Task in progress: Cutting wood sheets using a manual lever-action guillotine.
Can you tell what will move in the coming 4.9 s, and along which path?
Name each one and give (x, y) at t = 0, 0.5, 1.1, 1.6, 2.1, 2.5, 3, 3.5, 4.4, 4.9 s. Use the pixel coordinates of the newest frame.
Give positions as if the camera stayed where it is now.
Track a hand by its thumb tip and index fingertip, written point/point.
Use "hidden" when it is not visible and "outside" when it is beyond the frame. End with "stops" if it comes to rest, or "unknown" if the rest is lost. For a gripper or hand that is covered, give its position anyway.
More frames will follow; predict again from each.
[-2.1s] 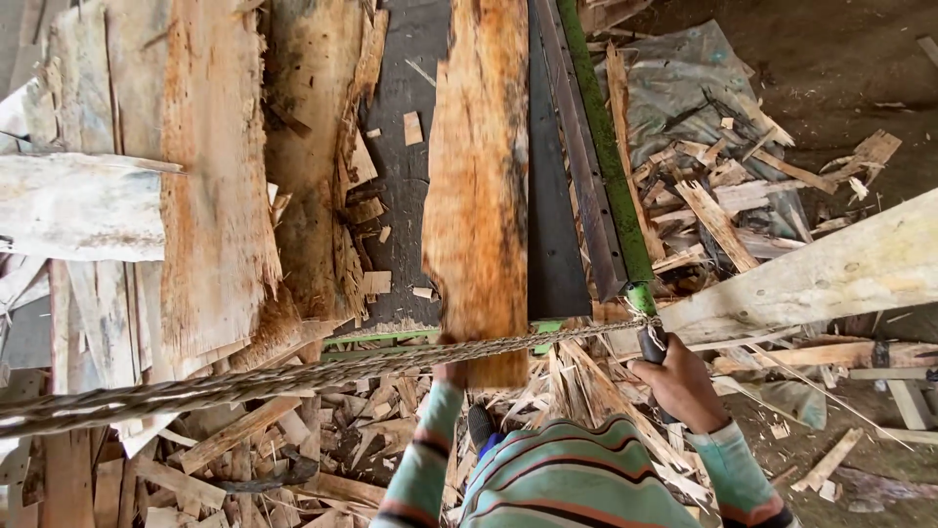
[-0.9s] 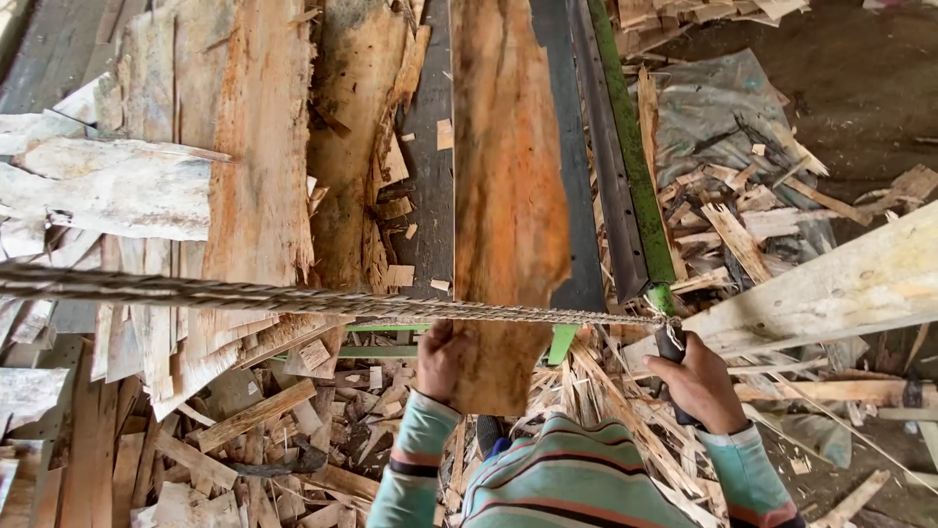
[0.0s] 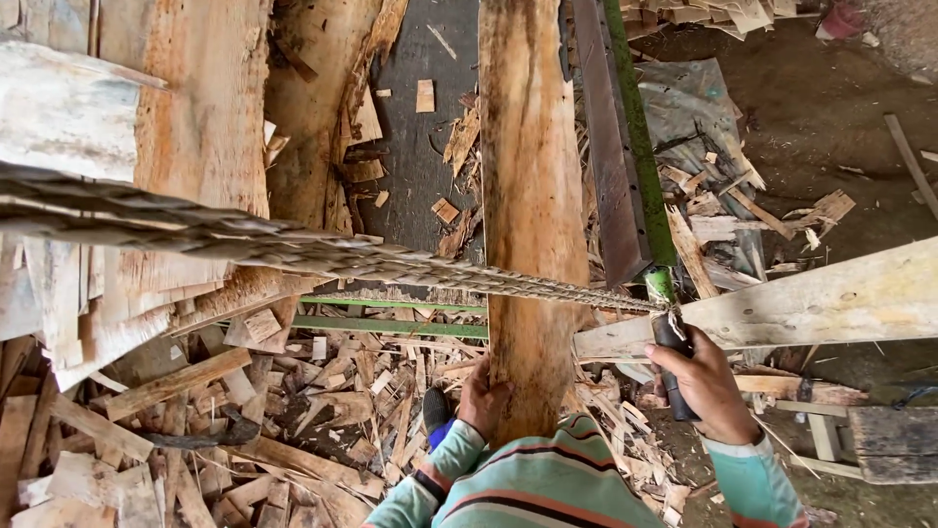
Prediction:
dark-stained wood veneer sheet: (531, 213) (541, 189) (540, 181) (542, 170) (544, 191) (537, 177) (521, 147) (482, 173) (322, 223) (201, 260)
green guillotine lever blade with black handle: (623, 154) (636, 159) (618, 177) (614, 180) (603, 208) (645, 184) (620, 160) (628, 162) (633, 182) (633, 182)
left hand: (507, 382)/(504, 351) (513, 325)/(507, 301) (504, 311)/(499, 281) (516, 273)/(508, 246) (519, 273)/(511, 248) (500, 267)/(501, 252) (487, 264)/(485, 248) (409, 312)/(409, 288) unknown
right hand: (650, 351)/(655, 342) (670, 342)/(668, 333) (631, 353)/(641, 345) (633, 347)/(645, 339) (594, 366)/(606, 358) (659, 341)/(676, 342) (630, 336)/(650, 340) (645, 342)/(673, 323) (323, 206)/(332, 199) (213, 261)/(202, 223)

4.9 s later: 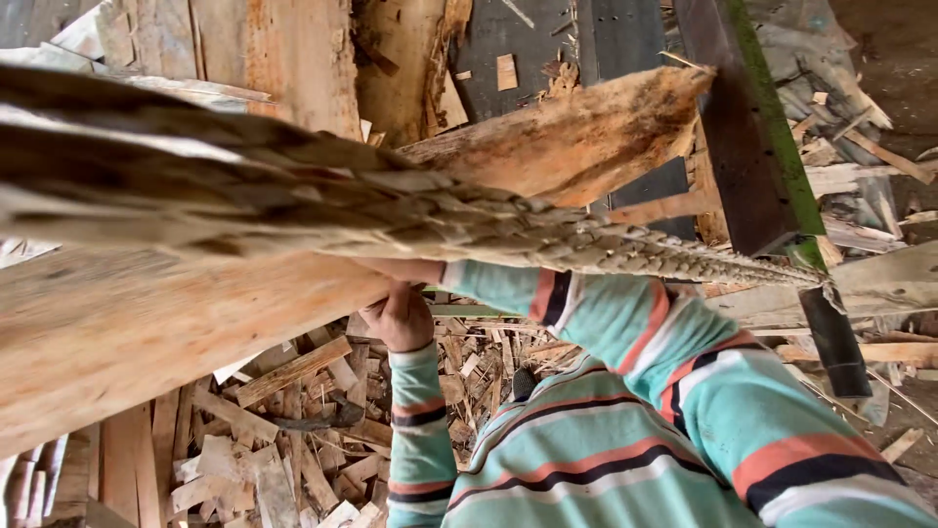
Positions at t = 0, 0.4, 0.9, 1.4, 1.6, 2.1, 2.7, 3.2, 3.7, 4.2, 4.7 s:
dark-stained wood veneer sheet: (330, 264) (361, 245) (398, 191) (420, 158) (486, 163) (625, 152) (622, 146) (617, 151) (632, 160) (615, 161) (646, 187)
green guillotine lever blade with black handle: (750, 139) (750, 139) (750, 139) (750, 139) (750, 139) (750, 139) (737, 127) (716, 146) (713, 166) (753, 156) (781, 128)
left hand: (413, 280)/(410, 268) (351, 278)/(356, 268) (388, 249)/(387, 234) (361, 175)/(351, 148) (430, 130)/(425, 106) (574, 300)/(570, 286) (591, 277)/(586, 274) (600, 236)/(587, 230) (605, 233)/(594, 232) (585, 225)/(592, 225) (584, 267)/(614, 274)
right hand: (353, 265)/(337, 228) (563, 270)/(575, 252) (607, 404)/(612, 404) (730, 369)/(706, 350) (683, 408)/(678, 397) (654, 337)/(644, 330) (764, 328)/(764, 311) (740, 325)/(755, 302) (706, 335)/(722, 320) (761, 311)/(776, 316) (677, 334)/(665, 332)

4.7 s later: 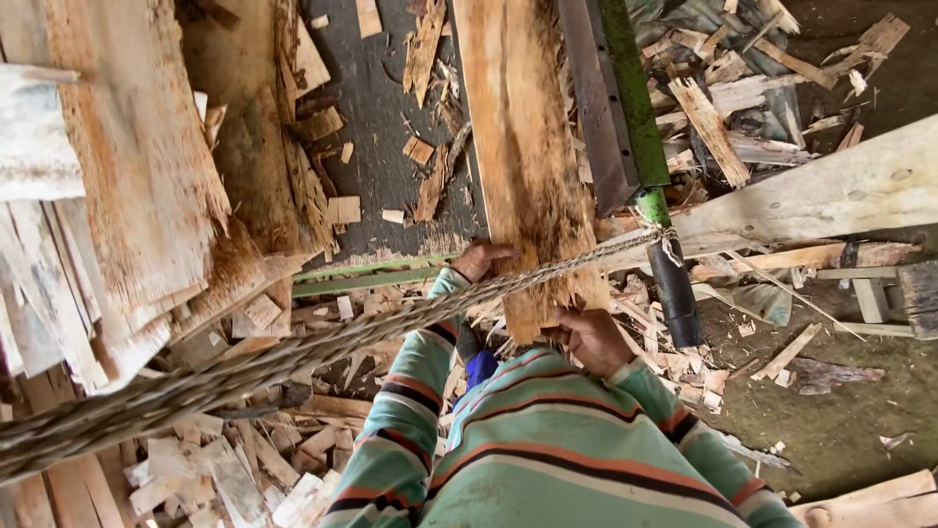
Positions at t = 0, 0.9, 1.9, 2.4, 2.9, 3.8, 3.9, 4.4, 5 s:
dark-stained wood veneer sheet: (528, 154) (471, 121) (298, 186) (315, 196) (274, 208) (399, 182) (451, 182) (509, 140) (516, 84)
green guillotine lever blade with black handle: (613, 110) (613, 110) (613, 119) (673, 128) (580, 117) (595, 112) (602, 126) (626, 126) (601, 88)
left hand: (480, 245)/(517, 245) (456, 158)/(457, 152) (359, 189)/(358, 196) (376, 198)/(369, 197) (367, 205)/(374, 210) (384, 212)/(389, 200) (395, 166)/(407, 160) (494, 277)/(488, 267) (517, 228)/(502, 222)
right hand: (566, 308)/(558, 307) (598, 363)/(590, 355) (644, 290)/(665, 267) (734, 281)/(744, 240) (623, 308)/(641, 306) (649, 290)/(667, 282) (645, 289)/(663, 283) (651, 288)/(671, 268) (637, 287)/(659, 256)

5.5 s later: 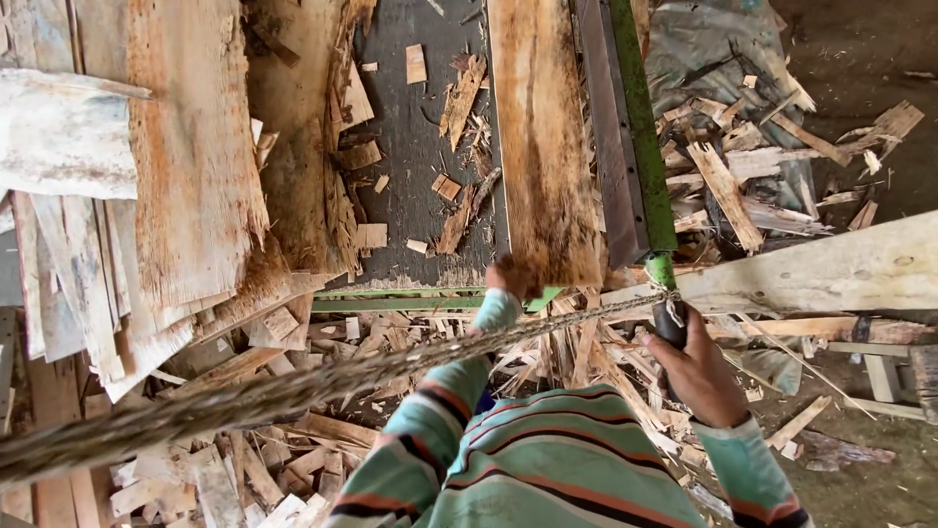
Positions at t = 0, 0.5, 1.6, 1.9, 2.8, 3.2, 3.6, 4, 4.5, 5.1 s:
dark-stained wood veneer sheet: (545, 132) (550, 141) (523, 184) (528, 215) (302, 216) outside hidden hidden hidden hidden
green guillotine lever blade with black handle: (626, 139) (627, 163) (622, 166) (665, 111) stops
left hand: (533, 270)/(527, 266) (539, 232)/(531, 226) (479, 309)/(486, 313) (492, 356)/(493, 359) (388, 356)/(382, 345) outside (199, 520)/(220, 516) (345, 414)/(347, 403) (244, 353)/(226, 337) (233, 312)/(187, 282)
right hand: (646, 345)/(663, 311) (654, 337)/(677, 314) (638, 337)/(656, 332) (632, 363)/(606, 361) (473, 390)/(455, 357) (149, 441)/(126, 437) outside (371, 413)/(370, 394) (381, 396)/(381, 380) (263, 301)/(284, 286)

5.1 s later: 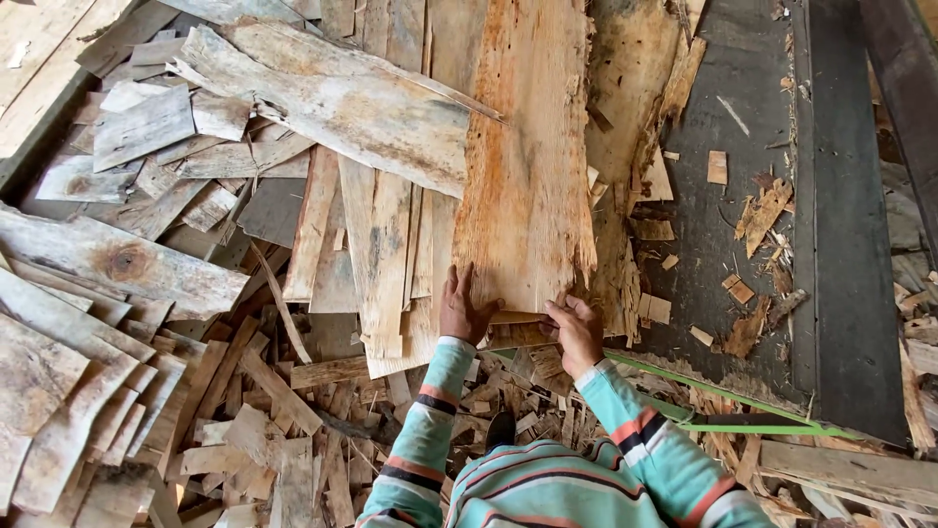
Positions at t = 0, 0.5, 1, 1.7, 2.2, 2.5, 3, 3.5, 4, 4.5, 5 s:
green guillotine lever blade with black handle: (909, 103) (909, 103) (909, 103) (909, 103) (909, 103) outside outside outside outside (936, 278) outside
orange wood veneer sheet with ragged edge: (528, 154) (568, 159) (697, 223) (900, 269) (852, 260) (926, 303) outside (872, 245) (840, 253) (843, 248) (819, 258)
left hand: (504, 303)/(468, 259) (515, 295)/(502, 279) (629, 364)/(626, 357) (772, 362)/(774, 370) (737, 401)/(737, 391) (796, 462)/(788, 448) (836, 458)/(825, 447) (803, 353)/(789, 345) (775, 330)/(765, 331) (780, 348)/(768, 337) (694, 406)/(692, 392)
right hand: (549, 303)/(556, 294) (612, 297)/(610, 290) (753, 428)/(751, 427) (783, 452)/(793, 407) outside outside outside outside outside (918, 509)/(928, 503) outside

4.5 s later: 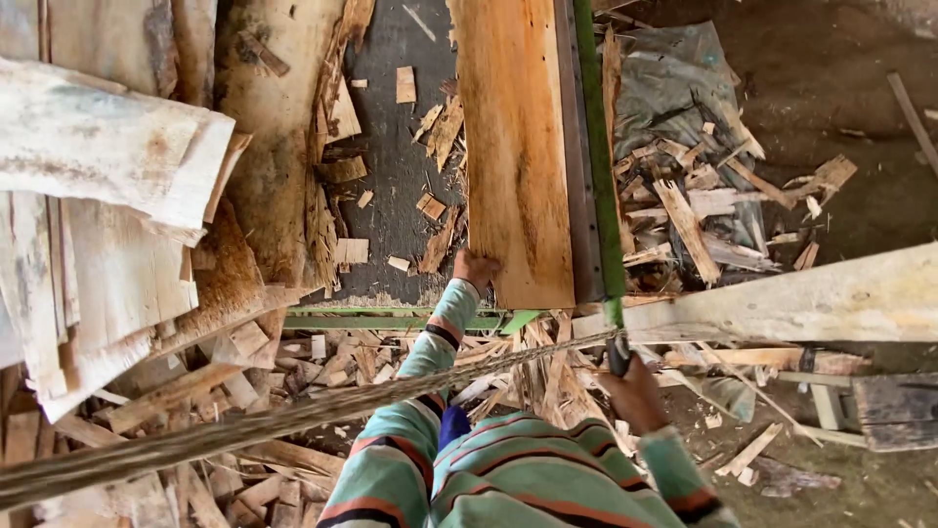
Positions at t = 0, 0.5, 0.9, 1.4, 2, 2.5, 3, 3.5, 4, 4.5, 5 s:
green guillotine lever blade with black handle: (589, 161) (605, 155) (594, 146) (605, 134) (608, 147) (611, 146) (612, 144) (605, 165) (615, 160) (602, 166) (609, 152)
orange wood veneer sheet with ragged edge: (516, 154) (486, 170) (481, 173) (483, 162) (510, 180) (508, 193) (516, 202) (525, 191) (518, 174) (508, 165) (497, 154)
left hand: (499, 262)/(494, 254) (433, 339)/(429, 327) (536, 340)/(496, 299) (494, 309)/(487, 285) (436, 322)/(445, 305) (483, 350)/(464, 306) (493, 352)/(476, 310) (508, 332)/(490, 300) (494, 263)/(480, 228) (485, 243)/(467, 211) (460, 255)/(457, 240)
right hand: (599, 374)/(616, 365) (632, 388)/(644, 371) (625, 382)/(649, 360) (633, 383)/(661, 364) (640, 386)/(666, 370) (648, 392)/(654, 371) (649, 378)/(653, 363) (625, 375)/(639, 354) (640, 365)/(654, 349) (625, 374)/(639, 361) (634, 371)/(646, 357)

